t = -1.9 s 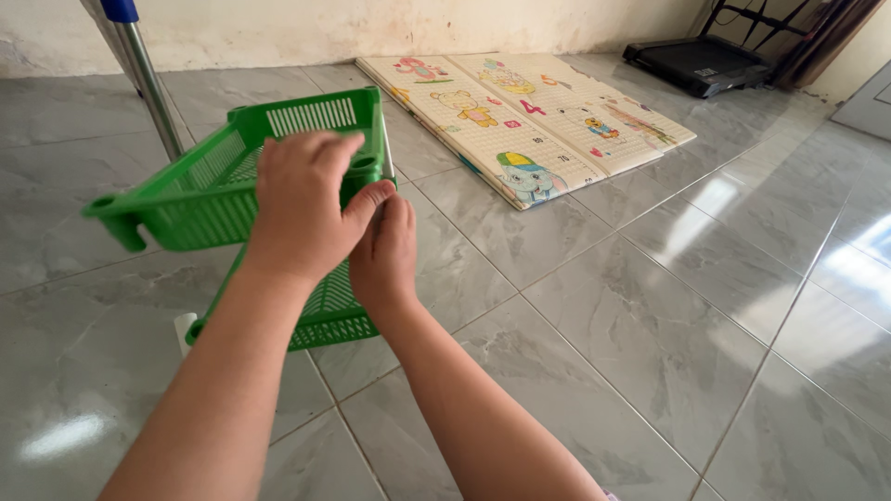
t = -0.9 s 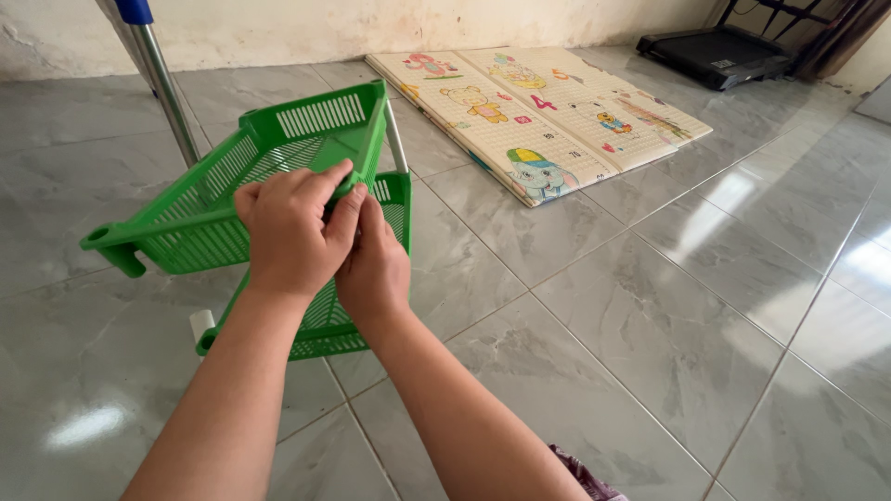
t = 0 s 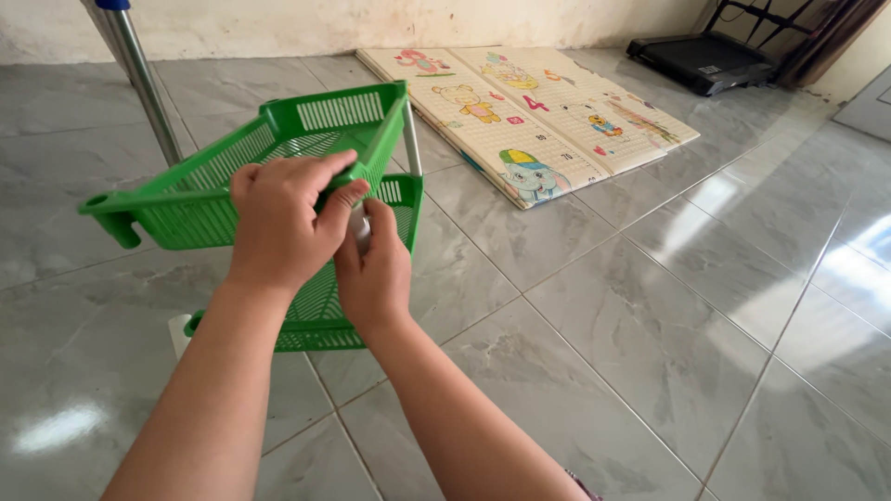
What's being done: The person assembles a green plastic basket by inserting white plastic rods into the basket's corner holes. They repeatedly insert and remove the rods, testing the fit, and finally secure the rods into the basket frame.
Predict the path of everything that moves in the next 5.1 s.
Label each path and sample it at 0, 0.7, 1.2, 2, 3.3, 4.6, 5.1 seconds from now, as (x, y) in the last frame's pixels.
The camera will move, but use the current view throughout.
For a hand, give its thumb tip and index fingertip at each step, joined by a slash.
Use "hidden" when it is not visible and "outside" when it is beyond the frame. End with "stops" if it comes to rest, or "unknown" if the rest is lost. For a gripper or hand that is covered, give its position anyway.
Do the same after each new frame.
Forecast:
green plastic basket tray: (258, 167) (261, 196) (248, 199) (234, 205) (228, 200) (311, 165) (329, 159)
green plastic basket tray: (317, 292) (352, 290) (345, 286) (355, 240) (353, 241) (267, 277) (270, 288)
white plastic rod: (361, 234) (370, 241) (356, 229) (336, 262) (331, 272) (235, 221) (208, 205)
white plastic rod: (412, 139) (385, 119) (368, 110) (281, 97) (295, 101) (450, 274) (405, 311)
left hand: (361, 184)/(351, 157) (351, 169)/(310, 208) (318, 166)/(313, 121) (277, 286)/(285, 224) (233, 263)/(271, 216) (269, 212)/(237, 152) (299, 174)/(264, 119)
right hand: (342, 229)/(359, 205) (323, 225)/(350, 179) (322, 228)/(338, 184) (280, 277)/(283, 227) (260, 272)/(271, 223) (301, 212)/(299, 179) (324, 212)/(277, 135)

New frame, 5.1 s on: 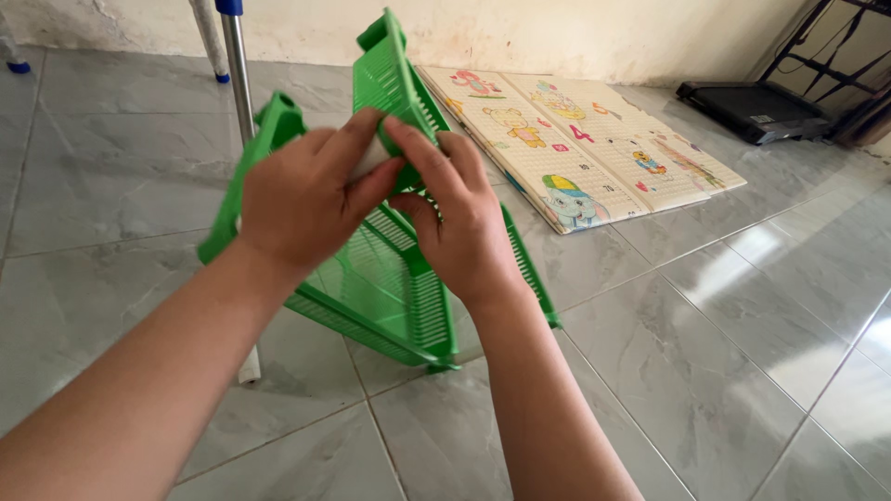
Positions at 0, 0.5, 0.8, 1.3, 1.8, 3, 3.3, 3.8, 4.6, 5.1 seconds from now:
green plastic basket tray: (425, 153) (437, 118) (450, 175) (475, 218) (469, 237) (503, 221) (496, 213) (480, 200) (419, 98) (464, 156)
green plastic basket tray: (348, 264) (291, 162) (297, 152) (323, 171) (318, 192) (322, 211) (340, 210) (351, 209) (375, 234) (515, 277)
white plastic rod: (313, 181) (341, 170) (348, 177) (374, 193) (375, 192) (547, 185) (487, 185) (476, 176) (502, 151) (503, 186)
white plastic rod: (474, 300) (423, 330) (397, 333) (397, 356) (389, 380) (420, 351) (424, 357) (435, 350) (523, 250) (582, 145)
white plastic rod: hidden hidden hidden hidden (411, 262) (401, 238) (400, 243) (411, 221) (427, 191) hidden
left hand: (395, 164)/(374, 110) (429, 189)/(435, 128) (435, 217)/(427, 165) (455, 249)/(461, 205) (449, 247)/(462, 200) (373, 180)/(362, 166) (384, 206)/(370, 186) (420, 200)/(402, 181) (491, 295)/(471, 222) (445, 234)/(420, 159)
right hand: (408, 201)/(392, 126) (427, 203)/(467, 134) (439, 221)/(469, 163) (468, 251)/(489, 203) (474, 254)/(496, 209) (421, 205)/(462, 155) (414, 221)/(438, 177) (492, 191)/(525, 155) (489, 132)/(490, 132) (477, 185)/(480, 167)

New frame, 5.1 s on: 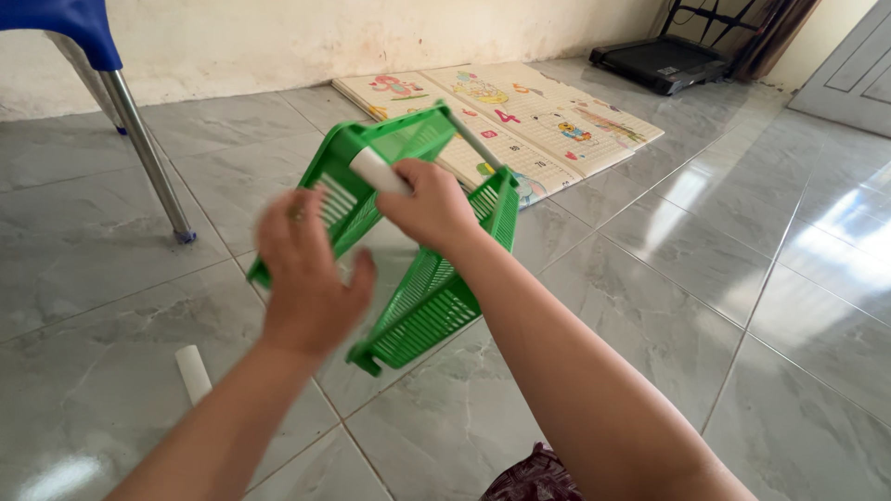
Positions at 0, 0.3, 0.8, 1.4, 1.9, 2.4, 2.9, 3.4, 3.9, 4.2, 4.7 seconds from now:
green plastic basket tray: (365, 174) (312, 227) (264, 260) (260, 263) (276, 248) (279, 245) (288, 246) (288, 247) (291, 247) (288, 243) (288, 251)
green plastic basket tray: (443, 278) (428, 279) (408, 259) (407, 269) (392, 253) (402, 246) (403, 242) (400, 240) (402, 245) (401, 242) (410, 250)
white plastic rod: (411, 195) (369, 243) (344, 260) (337, 268) (360, 279) (349, 296) (354, 296) (357, 301) (359, 302) (361, 298) (336, 296)
white plastic rod: (473, 141) (396, 136) (332, 135) (339, 140) (310, 132) (330, 132) (322, 135) (316, 136) (320, 136) (317, 131) (347, 132)
white plastic rod: hidden hidden hidden hidden hidden (320, 223) (324, 224) (320, 222) (321, 224) (321, 221) (343, 224)
left hand: (362, 254)/(313, 189) (286, 205)/(261, 185) (238, 214)/(245, 235) (223, 220)/(235, 238) (303, 320)/(307, 265) (287, 313)/(297, 278) (283, 323)/(307, 289) (266, 335)/(307, 294) (270, 337)/(313, 298) (270, 330)/(308, 287) (253, 254)/(255, 273)
right hand: (383, 200)/(385, 180) (326, 257)/(342, 234) (274, 280)/(284, 241) (248, 287)/(252, 238) (315, 305)/(314, 269) (302, 317)/(309, 277) (320, 322)/(304, 284) (334, 324)/(308, 286) (340, 328)/(309, 284) (331, 323)/(307, 279) (280, 321)/(295, 290)

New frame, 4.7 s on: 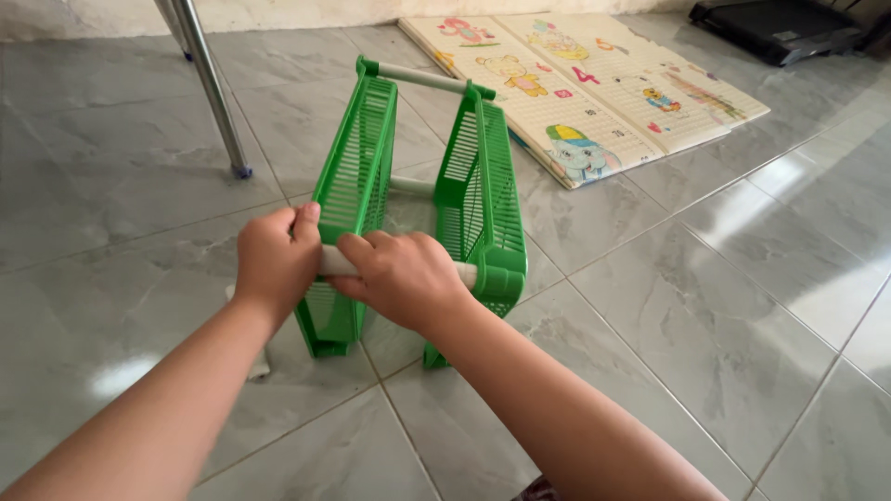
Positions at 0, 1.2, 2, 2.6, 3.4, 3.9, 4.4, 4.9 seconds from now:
green plastic basket tray: (348, 209) (337, 212) (265, 221) (342, 208) (351, 220) (363, 209) stops
green plastic basket tray: (477, 223) (472, 229) (451, 241) (471, 241) stops
white plastic rod: (248, 334) (248, 334) (248, 334) (248, 334) (248, 334) (248, 334) (181, 351) (198, 315)
white plastic rod: (397, 267) (381, 279) (409, 314) (361, 251) (288, 263) (148, 280) (222, 279) (220, 300)
white plastic rod: (422, 78) (412, 82) (384, 86) (435, 87) (428, 88) stops
white plastic rod: (412, 186) (393, 195) (352, 198) (414, 196) (382, 208) (363, 216) hidden hidden
left hand: (312, 208)/(312, 228) (309, 212)/(303, 243) (231, 193)/(241, 230) (300, 206)/(285, 238) (262, 189)/(303, 215) (154, 276)/(175, 252) (181, 313)/(161, 329) (211, 323)/(181, 312)
right hand: (335, 287)/(354, 255) (299, 289)/(320, 253) (318, 329)/(306, 295) (299, 280)/(273, 226) (275, 199)/(296, 182) (113, 210)/(183, 201) (231, 293)/(236, 273) (226, 312)/(235, 300)

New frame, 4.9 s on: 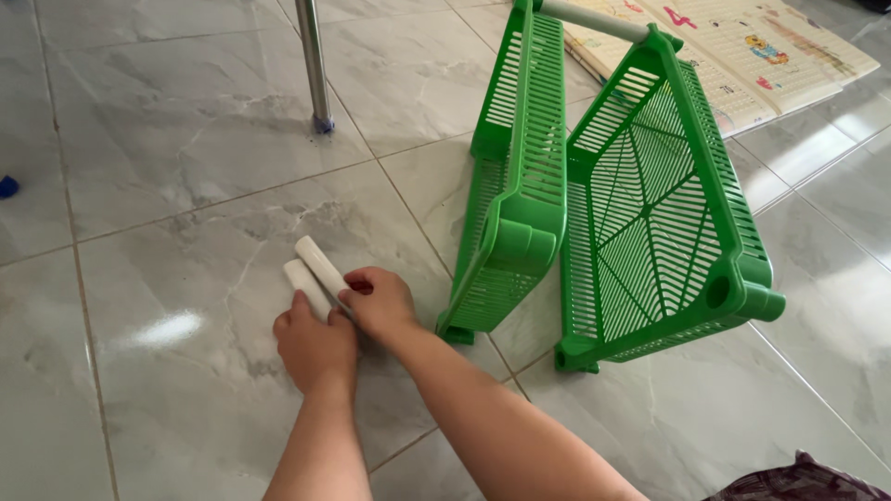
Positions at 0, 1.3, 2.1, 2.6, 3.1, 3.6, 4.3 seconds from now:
green plastic basket tray: (512, 174) (504, 161) (502, 146) (520, 126) (591, 119) (583, 123) (578, 129)
green plastic basket tray: (657, 209) (657, 223) (685, 237) (629, 225) (616, 256) (597, 265) (511, 244)
white plastic rod: (331, 278) (546, 335) stops
white plastic rod: (594, 19) (604, 23) (649, 26) (663, 23) (750, 110) (740, 123) (680, 176)
white plastic rod: hidden (708, 179) (784, 170) hidden hidden hidden hidden
left hand: (337, 310)/(299, 294) (716, 283)/(628, 222) (685, 316)/(660, 225) (659, 302)/(630, 189) (573, 262)/(582, 184) (635, 286)/(637, 204) (561, 270)/(586, 157)
right hand: (345, 294)/(350, 280) (697, 236)/(692, 209) (739, 237)/(695, 201) (742, 214)/(733, 182) (695, 287)/(712, 184) (770, 295)/(780, 179) (756, 323)/(765, 226)

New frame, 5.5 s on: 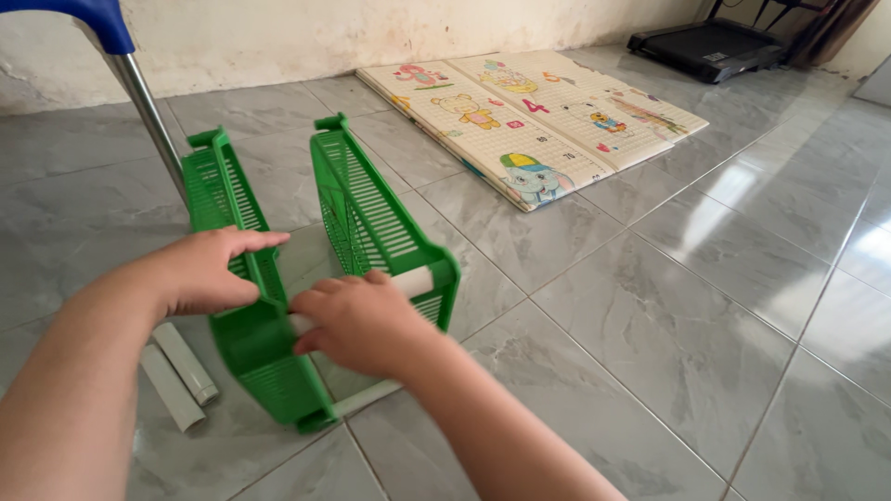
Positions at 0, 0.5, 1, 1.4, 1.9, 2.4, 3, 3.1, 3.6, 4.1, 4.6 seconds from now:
green plastic basket tray: (379, 230) (378, 237) (380, 236) (387, 238) (405, 234) (398, 233) (392, 225) (392, 233) (401, 210) (392, 226) (377, 236)
green plastic basket tray: (251, 285) (238, 267) (245, 268) (254, 261) (282, 276) (284, 276) (294, 274) (285, 275) (307, 288) (319, 311) (326, 328)
white plastic rod: (362, 301) (335, 307) (326, 312) (323, 315) (365, 299) (351, 294) (333, 293) (333, 289) (368, 295) (320, 313) (305, 312)
white plastic rod: (366, 398) (333, 408) (332, 407) (328, 407) (362, 398) (354, 395) (368, 394) (372, 389) (416, 381) (421, 390) (422, 390)
left hand: (247, 294)/(285, 238) (274, 371)/(282, 274) (265, 345)/(256, 276) (262, 342)/(254, 278) (218, 329)/(215, 273) (250, 337)/(249, 287) (289, 326)/(270, 294) (282, 325)/(260, 292) (249, 340)/(238, 315) (274, 391)/(267, 363) (275, 236)/(277, 220)
right hand: (300, 350)/(295, 312) (273, 342)/(270, 315) (259, 342)/(254, 300) (254, 347)/(259, 305) (312, 327)/(286, 290) (314, 324)/(292, 289) (360, 304)/(341, 271) (391, 294)/(373, 265) (422, 274)/(395, 262) (379, 281)/(335, 258) (356, 296)/(366, 213)

